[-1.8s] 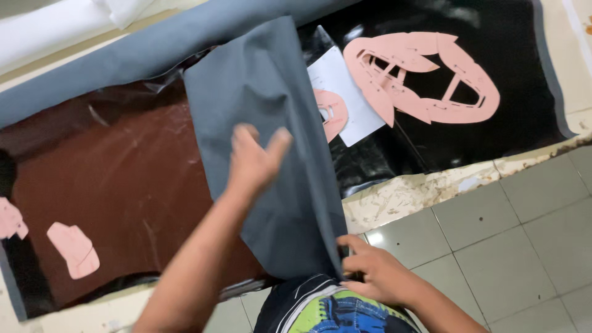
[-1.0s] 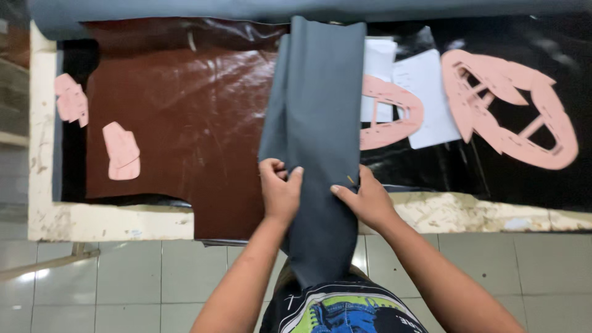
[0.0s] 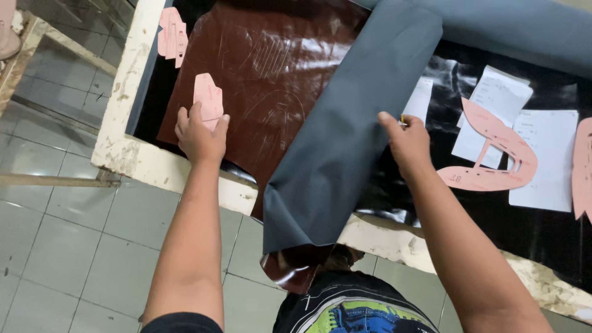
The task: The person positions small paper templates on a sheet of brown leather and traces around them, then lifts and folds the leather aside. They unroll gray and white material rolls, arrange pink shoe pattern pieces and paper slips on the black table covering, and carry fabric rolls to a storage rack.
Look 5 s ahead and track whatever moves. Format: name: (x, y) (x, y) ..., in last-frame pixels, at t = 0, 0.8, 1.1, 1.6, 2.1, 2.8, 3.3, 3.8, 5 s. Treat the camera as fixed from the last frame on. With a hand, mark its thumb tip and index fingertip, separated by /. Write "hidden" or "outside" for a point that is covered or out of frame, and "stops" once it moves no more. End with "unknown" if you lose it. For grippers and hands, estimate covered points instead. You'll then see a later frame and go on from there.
brown leather sheet with gray backing: (319, 130) (344, 132) (351, 131) (345, 143) (441, 121) hidden hidden outside (1, 308)
left hand: (229, 114)/(198, 97) (235, 117)/(207, 98) (356, 233)/(332, 191) (356, 157)/(346, 122) (398, 188)/(391, 168) outside/(562, 215) (451, 262)/(453, 248) (416, 251)/(398, 242) outside/(98, 316)
right hand: (381, 113)/(401, 116) (399, 117)/(406, 99) (399, 113)/(436, 108) (346, 131)/(349, 128) (478, 166)/(472, 106) (562, 131)/(579, 120) unknown

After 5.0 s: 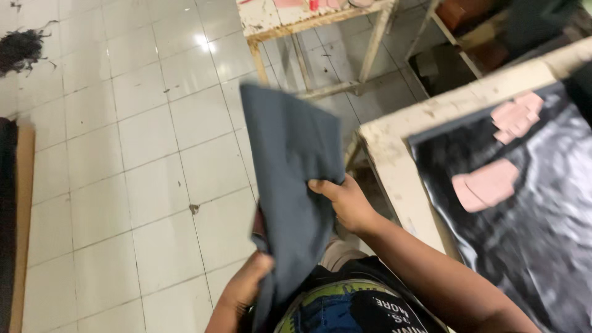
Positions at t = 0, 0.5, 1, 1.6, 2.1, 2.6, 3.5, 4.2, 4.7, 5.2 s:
brown leather sheet with gray backing: (291, 185) (230, 40) outside outside outside hidden hidden hidden hidden hidden
left hand: (272, 255)/(268, 221) (242, 91)/(236, 82) outside outside (356, 108)/(371, 90) (451, 297)/(477, 297) (588, 317)/outside outside/(576, 319) outside/(588, 316) outside
right hand: (312, 182)/(306, 176) (332, 95)/(319, 109) (372, 100)/(366, 104) (330, 145)/(335, 149) (321, 248)/(327, 247) outside outside outside outside outside

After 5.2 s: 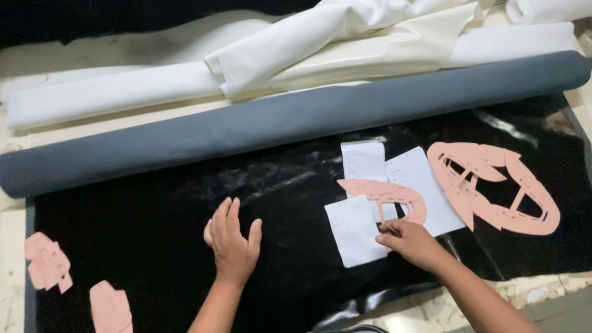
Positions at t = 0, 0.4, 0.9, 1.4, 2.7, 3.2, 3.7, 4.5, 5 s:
glossy cream and white leather sheet: (352, 42) (352, 42) (354, 48) (321, 53) (342, 138) (289, 136) (302, 182) (290, 133) (319, 125)
left hand: (259, 223)/(235, 200) (272, 141)/(257, 115) (269, 148)/(253, 123) (263, 117)/(254, 102) (228, 222)/(222, 214) (58, 207)/(67, 169) (182, 295)/(187, 286) (148, 311)/(150, 299) (176, 303)/(173, 288)
right hand: (381, 232)/(384, 224) (446, 58)/(448, 63) (429, 21)/(433, 27) outside (452, 11)/(446, 6) unknown

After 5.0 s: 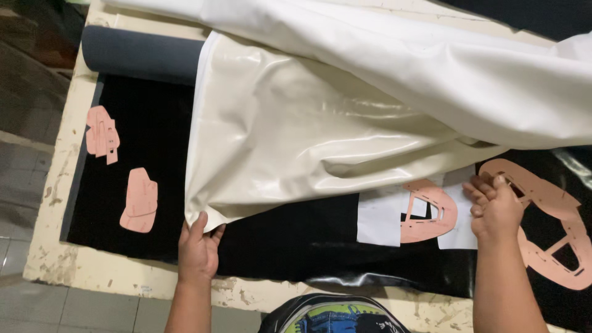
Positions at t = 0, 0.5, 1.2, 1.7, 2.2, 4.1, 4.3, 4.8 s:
glossy cream and white leather sheet: (379, 106) (420, 105) (431, 107) (429, 105) (415, 108) outside outside outside
left hand: (201, 214)/(201, 202) (147, 179)/(165, 146) (286, 159)/(267, 152) (279, 163)/(269, 159) (247, 164)/(246, 159) outside outside/(591, 99) outside
right hand: (498, 176)/(486, 175) outside/(573, 134) (589, 126)/(577, 127) outside outside outside outside outside

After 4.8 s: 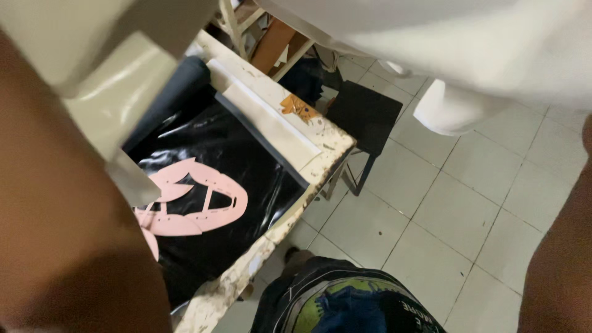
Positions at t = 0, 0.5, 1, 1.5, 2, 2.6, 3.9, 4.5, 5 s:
glossy cream and white leather sheet: (407, 37) (450, 49) (372, 94) (389, 130) (358, 88) (352, 84) hidden hidden hidden
left hand: (169, 76)/(171, 58) outside (354, 37)/(346, 40) (352, 106)/(345, 102) (322, 57)/(309, 72) (284, 186)/(277, 183) outside outside outside
right hand: outside/(576, 32) (538, 180)/(523, 182) (455, 156)/(449, 164) (476, 180)/(473, 157) (414, 138)/(419, 153) (303, 104)/(294, 105) (216, 136)/(228, 136) (271, 149)/(277, 146) (174, 208)/(171, 200)

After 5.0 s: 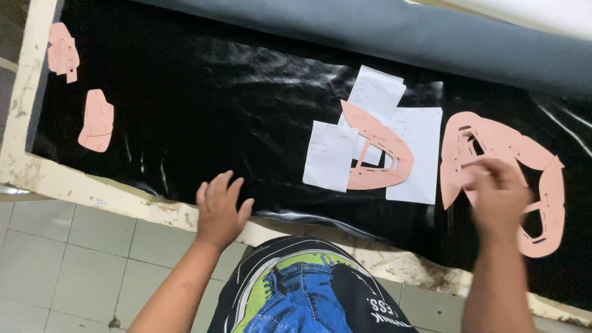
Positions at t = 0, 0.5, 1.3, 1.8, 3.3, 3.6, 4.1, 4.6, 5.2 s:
small white paper slip: (329, 155) (329, 155) (329, 155) (329, 155) (285, 106) (276, 109) stops
pink U-shaped shoe pattern: (377, 153) (364, 147) (368, 175) (373, 177) (330, 163) (330, 163) (326, 175) (330, 184) (256, 185)
left hand: (252, 203)/(242, 179) (303, 197)/(308, 167) (264, 166)/(253, 136) (257, 168)/(247, 141) (257, 169)/(246, 142) (256, 170)/(246, 143) (256, 166)/(244, 139) (292, 187)/(296, 174) (236, 174)/(248, 172)
right hand: (477, 176)/(482, 165) (336, 194)/(342, 171) (382, 194)/(405, 177) (392, 183)/(414, 173) (301, 123)/(315, 99) (327, 135)/(333, 131) (347, 174)/(361, 167) (379, 173)/(393, 166) (385, 180)/(437, 162)

